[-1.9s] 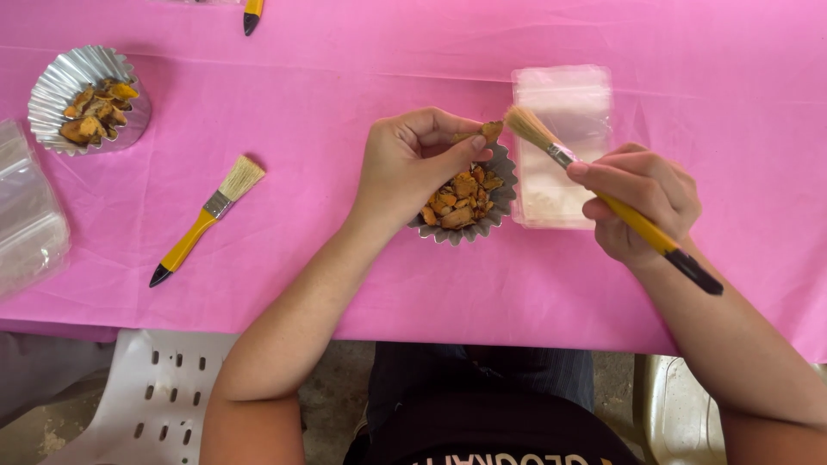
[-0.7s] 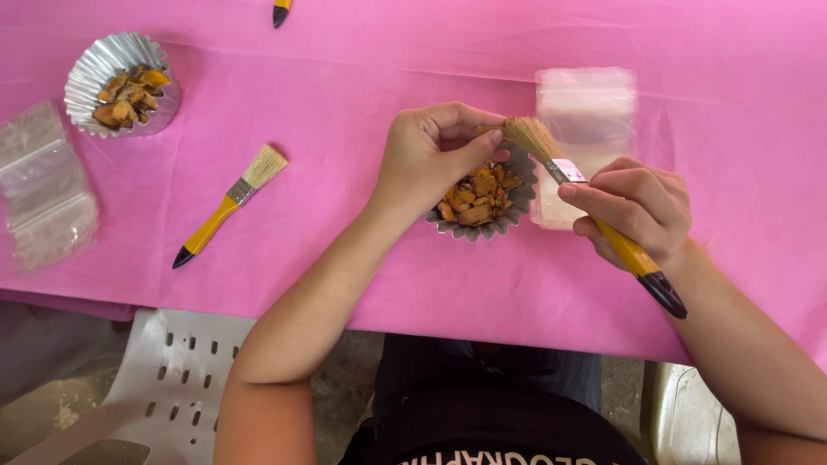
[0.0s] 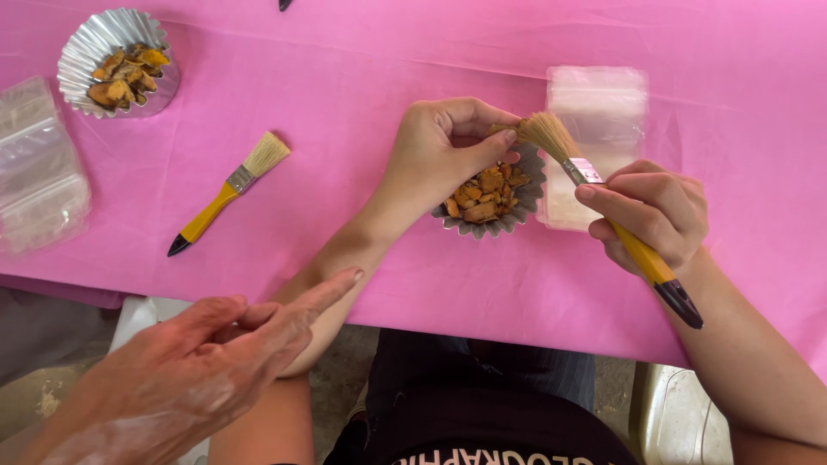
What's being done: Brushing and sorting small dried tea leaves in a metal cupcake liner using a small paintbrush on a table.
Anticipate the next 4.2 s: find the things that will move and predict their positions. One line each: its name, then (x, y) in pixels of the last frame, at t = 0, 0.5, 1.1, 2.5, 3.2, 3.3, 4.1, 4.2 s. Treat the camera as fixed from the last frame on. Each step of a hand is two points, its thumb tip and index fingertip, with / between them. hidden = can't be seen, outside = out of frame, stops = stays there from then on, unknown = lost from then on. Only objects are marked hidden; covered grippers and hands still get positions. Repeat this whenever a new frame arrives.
yellow-handled paintbrush: (610, 217) (608, 217) (605, 219) (592, 229) (596, 235) (593, 234) (598, 242) (603, 217)
dried orange-brown slice: (509, 128) (511, 127) (508, 132) (505, 136) (507, 149) (506, 149) (502, 158) (508, 160)
left hand: (515, 137)/(522, 130) (516, 138)/(523, 131) (517, 140)/(524, 134) (509, 148)/(521, 133) (511, 157)/(521, 143) (511, 157)/(520, 143) (509, 174)/(517, 162) (503, 166)/(513, 154)
right hand: (599, 222)/(589, 192) (593, 223)/(585, 193) (589, 227)/(581, 194) (572, 238)/(560, 202) (582, 247)/(569, 213) (575, 244)/(563, 210) (578, 247)/(563, 215) (589, 229)/(575, 196)

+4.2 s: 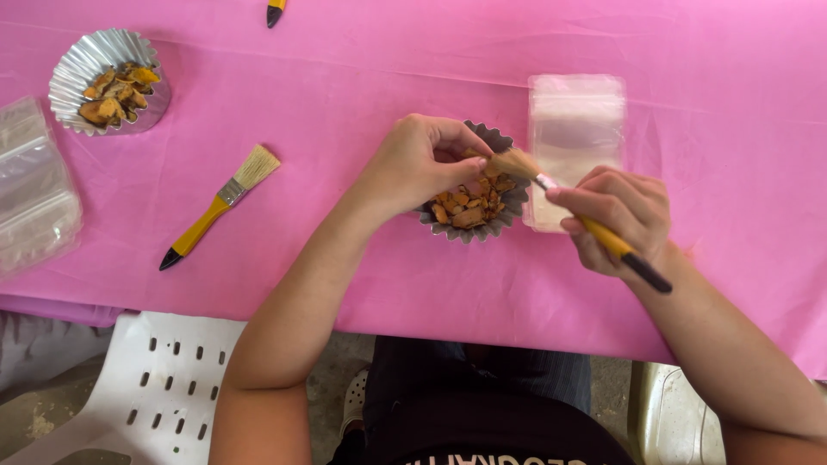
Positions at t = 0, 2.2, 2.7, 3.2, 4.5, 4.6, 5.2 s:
yellow-handled paintbrush: (581, 216) (508, 198) (505, 198) (509, 197) outside outside (821, 78)
fluted metal cup, mostly empty: hidden hidden hidden hidden (603, 108) (691, 128) (764, 200)
right hand: (568, 228)/(554, 197) (514, 199)/(491, 203) (506, 198)/(493, 201) (511, 198)/(495, 201) outside outside unknown

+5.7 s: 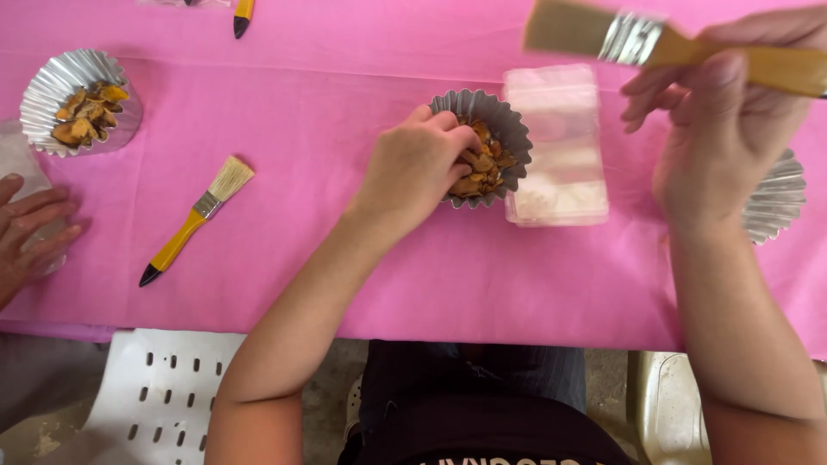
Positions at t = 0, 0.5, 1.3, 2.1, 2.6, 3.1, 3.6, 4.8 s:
yellow-handled paintbrush: (691, 52) (613, 170) (534, 186) (547, 102) (589, 115) (581, 176) (571, 171) (633, 113)
dried orange-brown slice: hidden (484, 133) (461, 120) (504, 139) (491, 115) (471, 121) (472, 122) (472, 114)
left hand: (466, 169)/(467, 149) (456, 132)/(469, 128) (453, 126)/(456, 111) (491, 160)/(495, 145) (476, 137)/(476, 119) (467, 134)/(466, 116) (466, 133)/(465, 113) (450, 128)/(463, 123)
right hand: (730, 56)/(712, 46) (618, 174)/(610, 157) (528, 197)/(522, 171) (528, 149)/(548, 131) (577, 130)/(567, 110) (571, 186)/(552, 158) (567, 170)/(551, 153) (644, 115)/(613, 100)

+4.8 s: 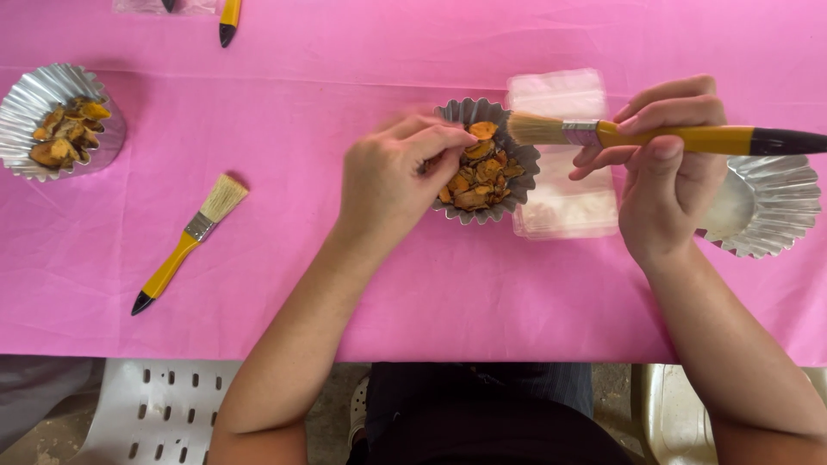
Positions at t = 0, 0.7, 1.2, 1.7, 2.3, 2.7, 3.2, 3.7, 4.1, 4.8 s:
yellow-handled paintbrush: (662, 136) (663, 129) (592, 217) (583, 213) (577, 209) (593, 219) (563, 223) (601, 196) (684, 166) (623, 163)
dried orange-brown slice: (482, 132) (511, 147) (488, 167) (489, 164) (491, 167) (495, 162) (500, 161) (495, 155) (507, 162) (497, 178)
left hand: (459, 145)/(473, 141) (483, 170)/(496, 162) (480, 169)/(483, 146) (476, 161)/(479, 150) (479, 167)/(482, 154) (478, 163)/(479, 148) (482, 166)/(483, 152) (477, 163)/(481, 147) (484, 165)/(492, 164) (483, 155)/(470, 180)
right hand: (677, 141)/(637, 119) (671, 134)/(713, 123) (590, 197)/(594, 207) (565, 208)/(562, 218) (566, 209)/(560, 216) (571, 218)/(569, 221) (557, 210)/(557, 224) (597, 185)/(589, 185) (686, 166)/(694, 154) (626, 159)/(621, 152)

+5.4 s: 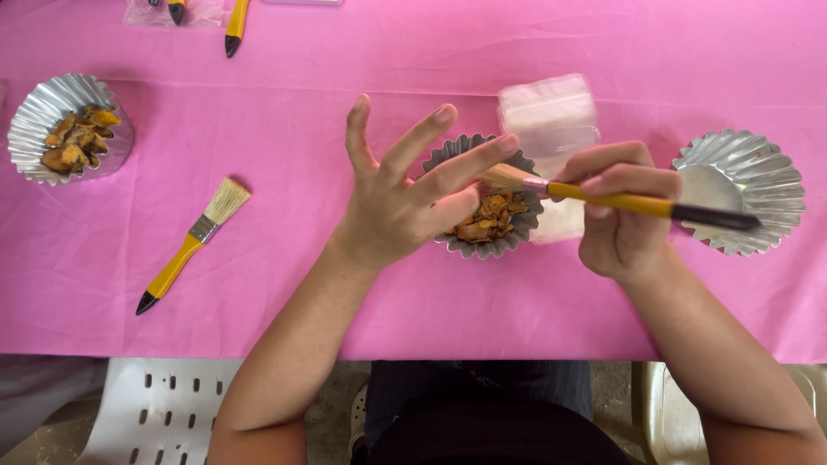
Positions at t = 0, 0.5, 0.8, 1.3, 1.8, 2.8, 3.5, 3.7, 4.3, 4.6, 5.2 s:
yellow-handled paintbrush: (614, 199) (598, 161) (592, 249) (545, 209) (495, 268) (597, 179) (622, 173) (630, 178) (602, 171) (566, 166) (594, 194)
dried orange-brown slice: (488, 182) (482, 161) (481, 154) (480, 147) (664, 160) (717, 202) stops
left hand: (495, 164)/(503, 166) (488, 154)/(465, 171) (471, 160)/(461, 148) (463, 165)/(454, 154) (651, 145)/(658, 140) (446, 183)/(453, 166) (463, 178)/(468, 170) (474, 171)/(464, 188) (463, 164)/(449, 194) (465, 160)/(456, 184) (465, 171)/(464, 157)
right hand: (605, 183)/(601, 179) (605, 159)/(604, 150) (564, 240)/(575, 249) (543, 203)/(543, 211) (488, 271)/(491, 268) (581, 185)/(581, 169) (638, 180)/(649, 163) (643, 178)/(658, 165) (595, 170)/(586, 150) (574, 163)/(560, 153) (570, 210)/(562, 203)

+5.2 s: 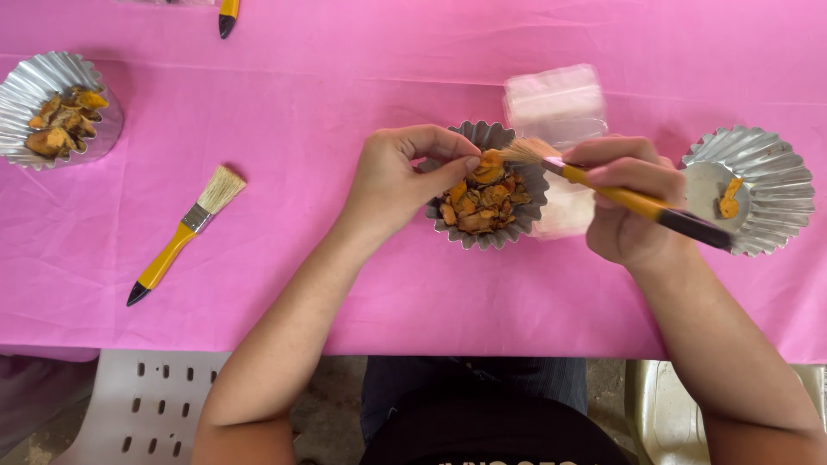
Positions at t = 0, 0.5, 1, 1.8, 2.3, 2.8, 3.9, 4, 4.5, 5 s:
yellow-handled paintbrush: (610, 192) (620, 227) (636, 187) (580, 226) (552, 202) (573, 218) (572, 227) (569, 202) (672, 147) (640, 165)
dried orange slice: (490, 160) (487, 159) (482, 154) (475, 143) (477, 144) (477, 146) (480, 152) (482, 150) (499, 174) (486, 181)
left hand: (475, 166)/(474, 151) (474, 159)/(474, 156) (465, 157)/(480, 143) (469, 153)/(468, 134) (470, 154)/(472, 140) (467, 154)/(470, 142) (471, 158)/(474, 144) (468, 157)/(473, 144) (485, 166)/(487, 177) (487, 164)/(468, 187)
right hand: (584, 209)/(575, 201) (593, 207)/(591, 216) (635, 179)/(616, 162) (555, 221)/(555, 216) (554, 196)/(548, 200) (553, 206)/(550, 210) (560, 212)/(555, 214) (562, 189)/(556, 194) (678, 148)/(664, 133) (645, 165)/(630, 149)

